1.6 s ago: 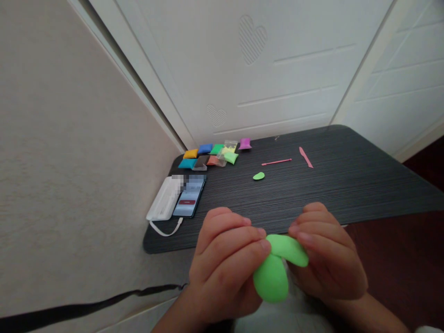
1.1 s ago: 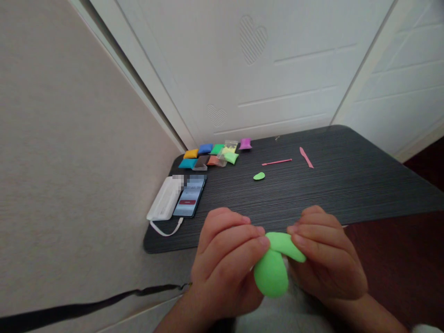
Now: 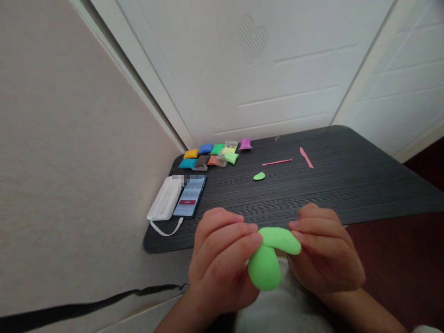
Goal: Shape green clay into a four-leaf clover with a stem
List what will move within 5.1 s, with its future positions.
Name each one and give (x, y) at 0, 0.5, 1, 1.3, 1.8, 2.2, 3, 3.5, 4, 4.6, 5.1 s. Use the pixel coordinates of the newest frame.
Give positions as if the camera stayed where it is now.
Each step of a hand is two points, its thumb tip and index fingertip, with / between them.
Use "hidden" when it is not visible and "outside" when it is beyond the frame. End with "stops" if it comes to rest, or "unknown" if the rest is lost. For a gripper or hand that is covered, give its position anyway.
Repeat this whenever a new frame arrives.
green clay clover: (269, 253) (270, 250) (269, 248) (268, 246) (268, 244) (268, 244) (269, 244) (269, 245) (270, 244) (236, 212) (232, 166)
left hand: (267, 251)/(259, 243) (268, 248)/(260, 238) (266, 245)/(259, 235) (268, 245)/(260, 233) (268, 244)/(263, 231) (269, 244)/(264, 231) (267, 244)/(264, 233) (266, 246)/(261, 233) (267, 245)/(263, 235) (235, 211)/(227, 201) (235, 167)/(234, 165)
right hand: (287, 239)/(295, 242) (287, 244)/(299, 250) (282, 242)/(297, 252) (284, 241)/(297, 245) (283, 235)/(291, 244) (283, 236)/(289, 242) (280, 232)/(284, 231) (279, 231)/(285, 229) (279, 230)/(283, 224) (267, 210)/(265, 198) (259, 177)/(261, 174)

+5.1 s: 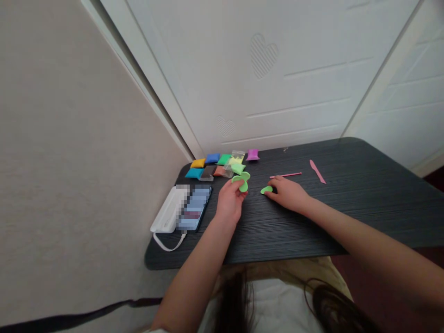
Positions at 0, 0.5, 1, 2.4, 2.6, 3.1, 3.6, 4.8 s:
green clay clover: (241, 180) (246, 170) stops
single green clay leaf: (266, 190) (260, 166) (250, 160) (244, 158) (244, 159) hidden hidden hidden
left hand: (244, 181)/(243, 178) (248, 171)/(247, 168) (247, 173)/(245, 169) (243, 172)/(239, 168) (244, 171)/(240, 169) (243, 170)/(242, 172) stops
right hand: (268, 192)/(270, 188) (261, 170)/(263, 171) (253, 173)/(253, 168) (253, 174)/(250, 166) (253, 173)/(249, 166) stops

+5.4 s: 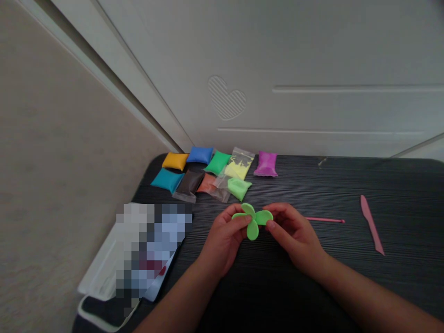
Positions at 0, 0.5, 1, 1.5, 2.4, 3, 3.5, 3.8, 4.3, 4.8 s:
green clay clover: (253, 220) (253, 219) (255, 222) (261, 225) (263, 234) (258, 226) (260, 224) (246, 218) (257, 221) (268, 231)
left hand: (251, 216)/(249, 214) (252, 215)/(249, 213) (255, 220)/(247, 206) (258, 229)/(251, 205) (259, 240)/(266, 231) (259, 224)/(258, 213) (260, 225)/(256, 217) (250, 221)/(248, 206) (256, 225)/(251, 211) (259, 229)/(263, 218)
right hand: (269, 225)/(265, 212) (268, 224)/(265, 211) (266, 230)/(263, 211) (267, 228)/(261, 221) (271, 226)/(268, 221) (271, 226)/(264, 219) (267, 227)/(261, 220) (272, 223)/(263, 212) (263, 231)/(261, 210) (277, 233)/(275, 213)

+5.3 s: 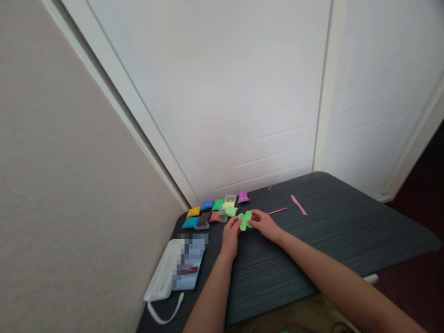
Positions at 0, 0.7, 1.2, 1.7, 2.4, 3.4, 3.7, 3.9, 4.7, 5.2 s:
green clay clover: (245, 220) (246, 226) (247, 228) (250, 229) stops
left hand: (241, 222)/(242, 218) (248, 226)/(250, 227) (248, 228)/(249, 227) (248, 227)/(249, 231) (251, 230)/(252, 231) stops
right hand: (248, 224)/(246, 217) (252, 223)/(249, 221) (252, 228)/(249, 224) (254, 225)/(251, 222) (255, 228)/(251, 225) (258, 228)/(254, 225) (258, 227)/(253, 223) (257, 229)/(252, 220) (257, 232)/(251, 227) (257, 232)/(251, 223)

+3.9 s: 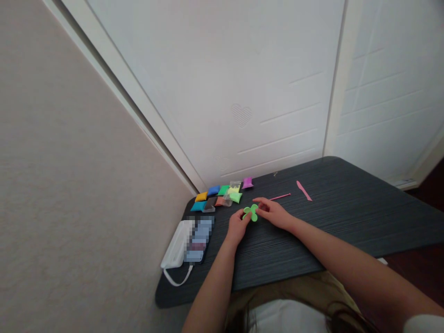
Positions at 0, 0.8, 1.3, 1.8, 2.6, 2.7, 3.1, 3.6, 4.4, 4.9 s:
bag of light green clay: (235, 197) (235, 197) (235, 197) (235, 197) (233, 195) (233, 202) (233, 207) (240, 211) (239, 205) (243, 204)
left hand: (251, 214)/(252, 214) (251, 213)/(252, 211) (251, 214)/(252, 213) (250, 218)/(254, 213) (237, 199)/(232, 195) (236, 204)/(232, 198) (235, 212)/(231, 202) (240, 215)/(239, 203) (244, 213)/(245, 211) (243, 212)/(244, 209)
right hand: (258, 211)/(253, 202) (257, 214)/(252, 209) (257, 214)/(252, 205) (258, 213)/(254, 211) (262, 204)/(260, 206) (263, 203)/(260, 204) (246, 208)/(240, 204) (248, 210)/(246, 212) (248, 210)/(247, 212) (246, 213)/(248, 215)

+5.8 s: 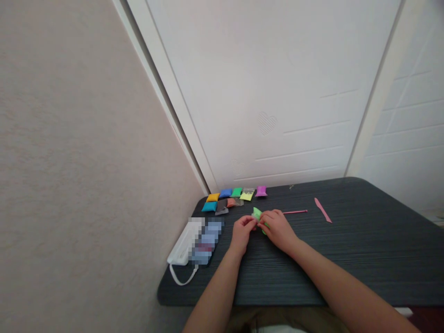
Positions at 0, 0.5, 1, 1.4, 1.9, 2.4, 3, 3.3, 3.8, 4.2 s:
left hand: (256, 220)/(257, 221) (257, 222)/(259, 223) (257, 221)/(260, 222) (256, 221)/(260, 222) (256, 219)/(259, 224) (254, 221)/(255, 228) (254, 220)/(257, 225) (254, 220)/(254, 218) (254, 222)/(257, 216) (251, 216)/(247, 206)
right hand: (260, 225)/(260, 226) (260, 225)/(259, 223) (262, 222)/(260, 222) (260, 221)/(258, 222) (261, 218)/(260, 220) (265, 217)/(262, 217) (261, 221)/(258, 221) (263, 218)/(260, 218) (264, 219)/(260, 217) (264, 212)/(265, 211)

